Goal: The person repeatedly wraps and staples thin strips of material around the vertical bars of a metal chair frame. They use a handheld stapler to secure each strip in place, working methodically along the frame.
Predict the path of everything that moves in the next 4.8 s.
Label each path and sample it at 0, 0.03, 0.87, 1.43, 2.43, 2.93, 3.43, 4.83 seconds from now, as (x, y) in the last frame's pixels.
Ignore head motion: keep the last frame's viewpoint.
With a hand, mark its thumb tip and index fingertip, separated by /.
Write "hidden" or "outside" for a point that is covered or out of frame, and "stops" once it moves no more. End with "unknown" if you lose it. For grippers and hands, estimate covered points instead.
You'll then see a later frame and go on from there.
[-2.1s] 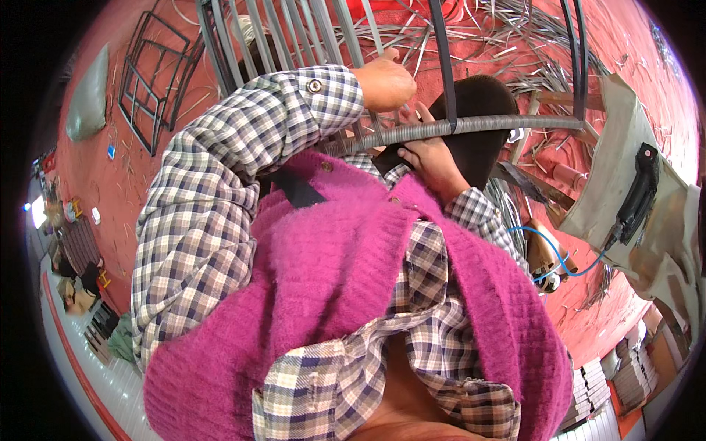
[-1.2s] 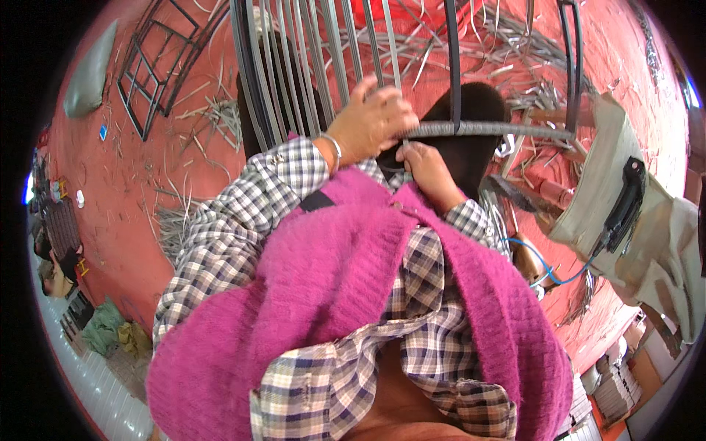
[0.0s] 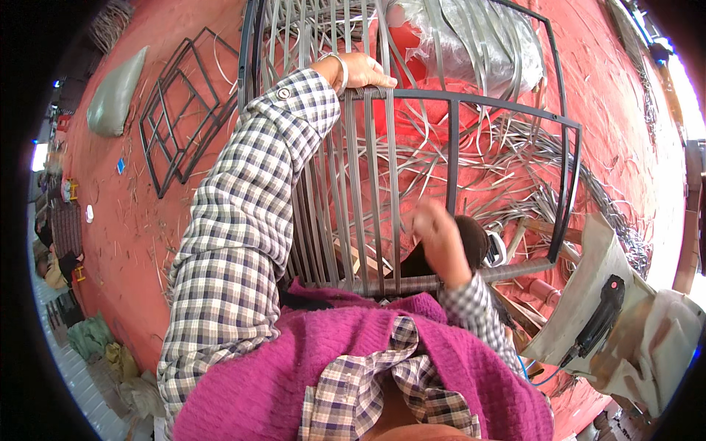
black pneumatic staple gun: (599, 315) (599, 315) (599, 315) (599, 315) (599, 315) (599, 315) (599, 315) (617, 294)
thin gray plastic strip: (394, 187) (394, 188) (394, 177) (397, 185) (397, 174) (395, 177) (398, 186) (396, 202)
left hand: (395, 83)/(378, 88) (393, 89)/(375, 93) (405, 94)/(394, 96) (402, 103)/(397, 89) (406, 93)/(396, 105) (411, 107)/(407, 95) (414, 107)/(407, 102) (406, 75)/(395, 79)
right hand: (415, 214)/(412, 197) (418, 197)/(414, 178) (423, 110)/(412, 117) (387, 76)/(395, 83) (422, 94)/(414, 109) (420, 65)/(425, 59) (415, 128)/(403, 134) (603, 306)/(617, 303)

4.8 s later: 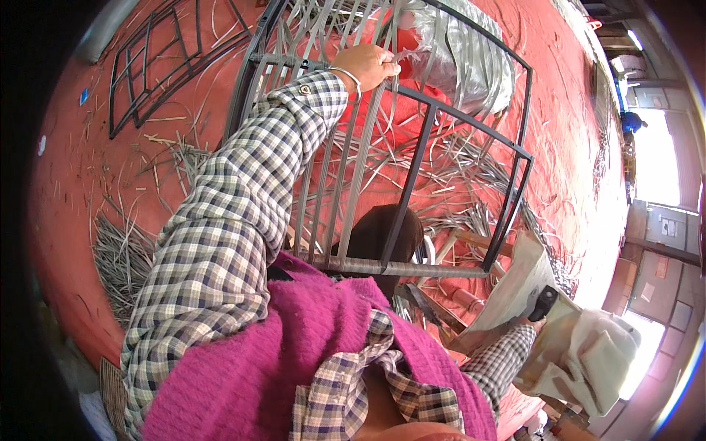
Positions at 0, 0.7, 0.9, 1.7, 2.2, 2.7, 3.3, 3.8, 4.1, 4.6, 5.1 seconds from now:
black metal chair frame with gray strips: (388, 101) (393, 105) (393, 104) (392, 107) (405, 97) (538, 95) (622, 83) (621, 89) (639, 97) (620, 85) (620, 88)
black pneumatic staple gun: (542, 305) (386, 56) (356, 39) (357, 33) (554, 300) (697, 271) stops
thin gray plastic strip: (360, 176) (368, 175) (369, 172) (371, 174) (368, 167) (511, 166) (580, 173) stops
thin gray plastic strip: hidden hidden hidden hidden hidden (557, 38) (623, 41) hidden hidden hidden hidden
left hand: (397, 69)/(383, 71) (399, 78)/(391, 79) (406, 76)/(391, 82) (407, 77)/(395, 78) (423, 80)/(387, 78) (535, 117)/(519, 98) unknown
right hand: (527, 316)/(540, 315) (459, 155)/(454, 164) (450, 139)/(445, 143) (444, 133)/(448, 138) (531, 303)/(536, 304) (595, 199)/(600, 189) unknown

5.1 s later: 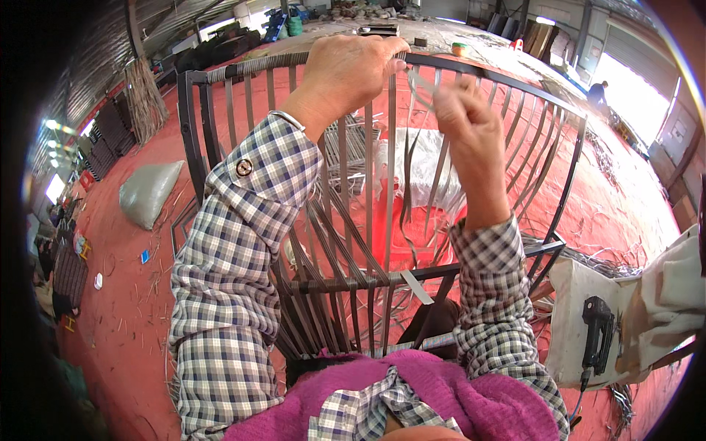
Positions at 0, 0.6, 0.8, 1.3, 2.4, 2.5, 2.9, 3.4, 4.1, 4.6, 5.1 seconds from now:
black metal chair frame with gray strips: (388, 232) (387, 235) (385, 238) (388, 229) (405, 234) (404, 231) (404, 235) (409, 232) (399, 227) (403, 229) (393, 222)
thin gray plastic strip: (425, 88) (433, 58) (427, 53) (465, 87) (415, 89) (419, 93) (421, 99) (475, 62) (515, 263) (504, 173) (414, 120)
left hand: (405, 64)/(404, 45) (416, 71)/(418, 37) (411, 71)/(413, 45) (392, 68)/(388, 52) (427, 67)/(409, 72) (425, 69)/(411, 67) (412, 68)/(411, 58) (447, 72)/(441, 47) (402, 74)/(394, 61) (416, 70)/(407, 63) (403, 78)/(395, 72)
right hand: (430, 76)/(424, 95) (401, 3)/(401, 17) (406, 16)/(412, 24) (613, 278)/(607, 276) (409, 97)/(408, 93) (430, 94)/(419, 104) (447, 55)/(422, 73) (420, 33)/(424, 42) (621, 319)/(621, 319) (390, 250)/(384, 245) (400, 108)/(396, 103)

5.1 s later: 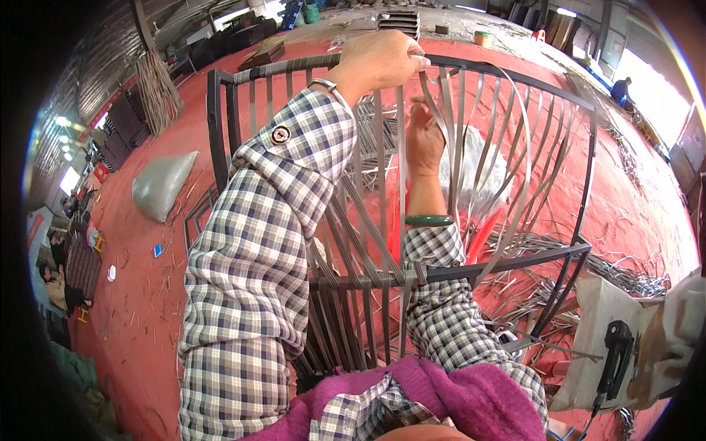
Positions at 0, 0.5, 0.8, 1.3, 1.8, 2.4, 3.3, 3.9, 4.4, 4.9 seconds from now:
black metal chair frame with gray strips: (406, 232) (401, 242) (403, 242) (409, 302) (409, 302) (411, 308) (405, 233) (408, 241) (405, 242) (407, 249)
thin gray plastic strip: (436, 116) (408, 286) (408, 312) (409, 352) (403, 354) (410, 317) (407, 312) (413, 322) (408, 328) (411, 327)
left hand: (425, 66)/(416, 60) (383, 79)/(381, 75) (377, 98)/(373, 104) (403, 325)/(401, 320) (407, 357)/(410, 347) (402, 395)/(419, 386) (406, 211)/(397, 214) (406, 221)/(395, 223) (413, 227)/(401, 231) (416, 241)/(412, 225)
right hand: (420, 102)/(415, 95) (411, 303)/(401, 308) (410, 359)/(399, 364) (422, 386)/(415, 379) (399, 381)/(391, 380) (413, 401)/(407, 402) (456, 361)/(454, 356) (407, 241)/(401, 235) (434, 235)/(419, 245) (405, 207)/(407, 210)

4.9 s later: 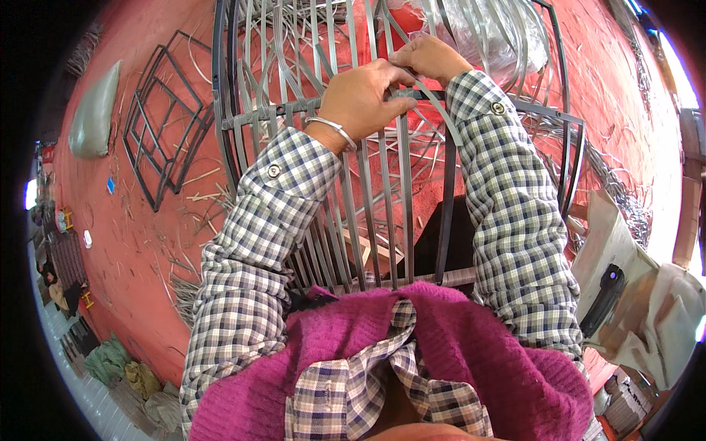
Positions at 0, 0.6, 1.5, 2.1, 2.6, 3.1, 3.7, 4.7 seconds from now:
black pneumatic staple gun: (603, 299) (603, 299) (603, 299) (603, 299) (603, 299) (603, 299) (603, 299) (613, 282)
left hand: (411, 96)/(406, 78) (416, 94)/(406, 92) (417, 103)/(415, 85) (419, 96)/(411, 87) (422, 91)/(413, 92) (411, 95)/(414, 79) (419, 77)/(397, 78) (419, 70)/(401, 70)
right hand: (394, 59)/(397, 64) (418, 129)/(409, 122) (403, 59)/(406, 59) (432, 101)/(409, 96) (472, 79)/(442, 86) (426, 135)/(422, 148) (501, 80)/(496, 45) (616, 284)/(608, 290)

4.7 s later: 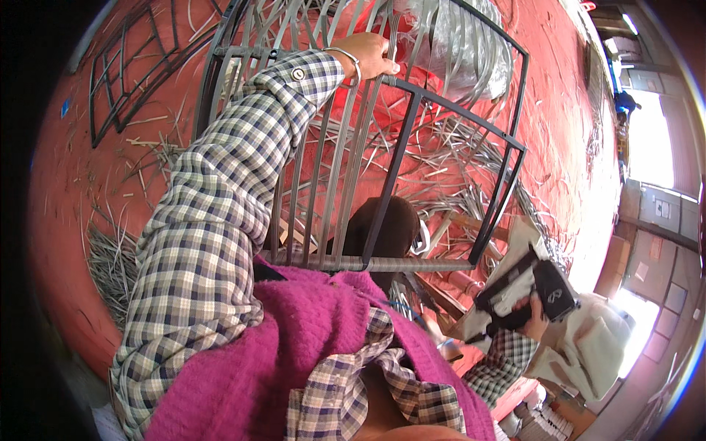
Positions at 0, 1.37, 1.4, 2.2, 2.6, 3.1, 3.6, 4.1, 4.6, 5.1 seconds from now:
black metal chair frame with gray strips: (373, 88) (369, 91) (371, 92) (392, 70) (432, 74) (497, 71) (485, 93) (498, 99) (498, 102) (493, 103)
black pneumatic staple gun: (532, 293) (408, 80) (409, 80) (530, 288) (578, 322) stops
thin gray plastic strip: (354, 174) (360, 160) (361, 161) (374, 161) (445, 218) (550, 284) stops
left hand: (397, 69)/(380, 65) (403, 73)/(397, 69) (404, 73)/(397, 69) (420, 66)/(375, 60) (453, 131)/(434, 99) unknown
right hand: (535, 296)/(525, 301) (444, 128)/(445, 140) (444, 129)/(444, 141) (511, 297)/(526, 298) (542, 189)/(555, 176) (513, 156)/(500, 156) (616, 28)/(590, 23) unknown

